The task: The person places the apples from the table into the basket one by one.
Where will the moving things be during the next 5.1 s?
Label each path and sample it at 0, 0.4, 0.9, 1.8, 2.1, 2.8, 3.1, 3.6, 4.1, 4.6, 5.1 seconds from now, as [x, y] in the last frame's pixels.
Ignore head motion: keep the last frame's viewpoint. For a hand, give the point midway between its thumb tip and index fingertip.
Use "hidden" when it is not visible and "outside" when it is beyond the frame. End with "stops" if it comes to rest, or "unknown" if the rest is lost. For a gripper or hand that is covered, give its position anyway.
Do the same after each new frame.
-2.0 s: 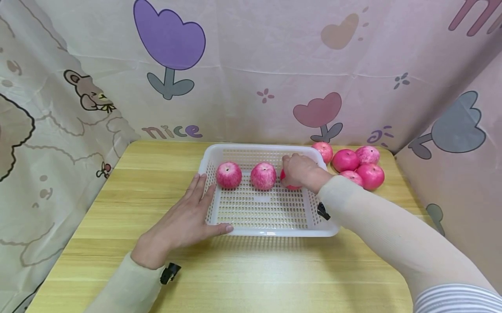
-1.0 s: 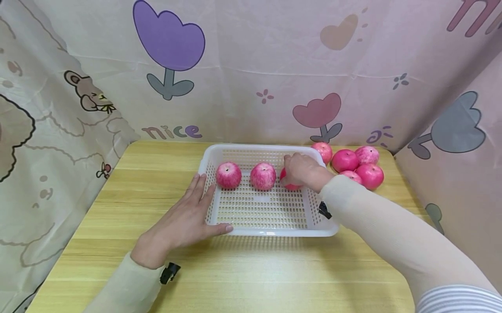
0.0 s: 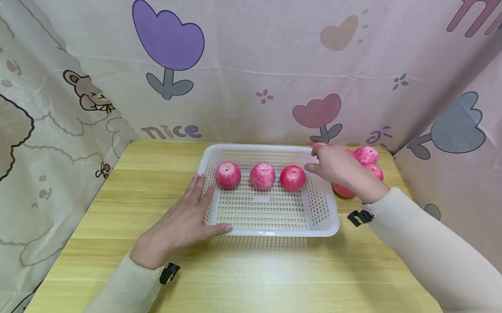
right hand: [306, 161] [321, 162] [345, 166] [342, 175] [343, 175] [342, 179] [341, 181] [340, 180] [338, 179] [339, 178] [344, 175]

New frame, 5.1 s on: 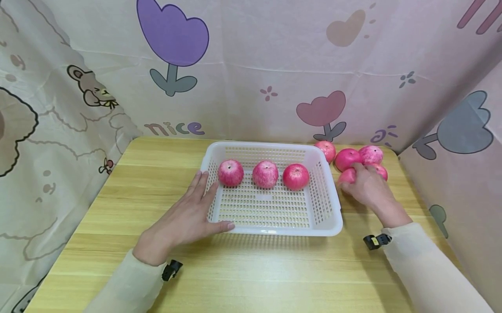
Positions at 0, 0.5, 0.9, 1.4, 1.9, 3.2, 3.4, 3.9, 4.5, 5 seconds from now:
red apple: [351, 180] [352, 176] [351, 172] [340, 167] [319, 167] [264, 177] [264, 178] [257, 181] [248, 184] [245, 189]
right hand: [347, 174] [349, 169] [346, 165] [333, 162] [311, 161] [256, 177] [253, 178] [246, 180] [235, 185] [232, 191]

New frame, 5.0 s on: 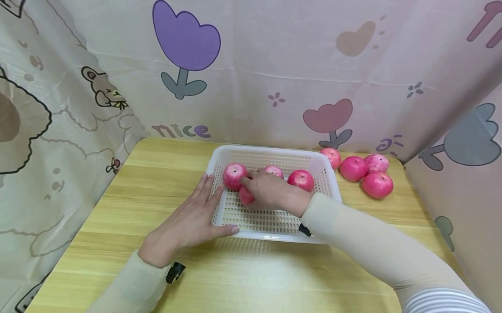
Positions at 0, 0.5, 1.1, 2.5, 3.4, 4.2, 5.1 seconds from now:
right hand: [238, 195] [238, 197] [239, 197] [241, 197] [269, 187] [336, 166] [375, 174]

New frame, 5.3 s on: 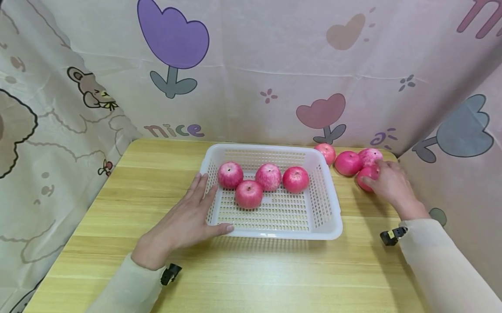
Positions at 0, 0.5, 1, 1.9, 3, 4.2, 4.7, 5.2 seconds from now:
red apple: [370, 179] [370, 179] [370, 178] [368, 173] [322, 160] [281, 190] [281, 195] [279, 196]
right hand: [368, 170] [365, 172] [366, 172] [366, 169] [317, 158] [273, 192] [270, 197] [267, 198]

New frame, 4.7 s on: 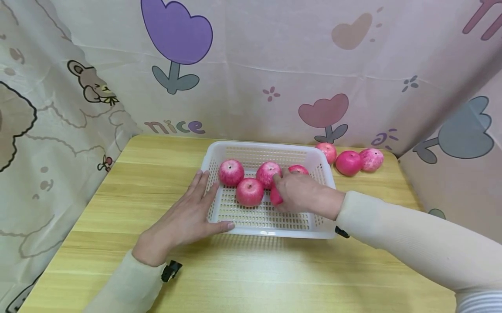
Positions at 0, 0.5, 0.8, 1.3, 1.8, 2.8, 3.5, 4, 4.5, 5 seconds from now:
right hand: [272, 195] [268, 196] [267, 196] [269, 198] [270, 198] [270, 199] [270, 199] [291, 176] [321, 168] [335, 174]

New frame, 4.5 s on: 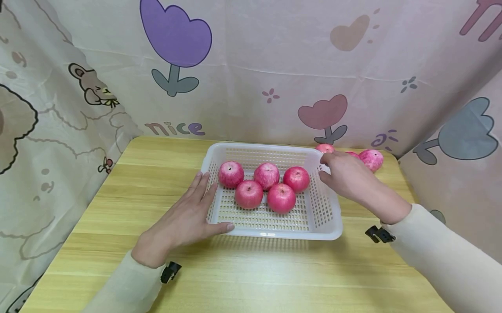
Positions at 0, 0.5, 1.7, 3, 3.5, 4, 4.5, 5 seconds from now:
mottled pink apple: [371, 161] [371, 161] [371, 161] [371, 160] [371, 160] [374, 164] [376, 161] [367, 150]
right hand: [320, 169] [334, 175] [382, 159] [364, 156] [364, 157] [368, 162] [371, 156] [360, 146]

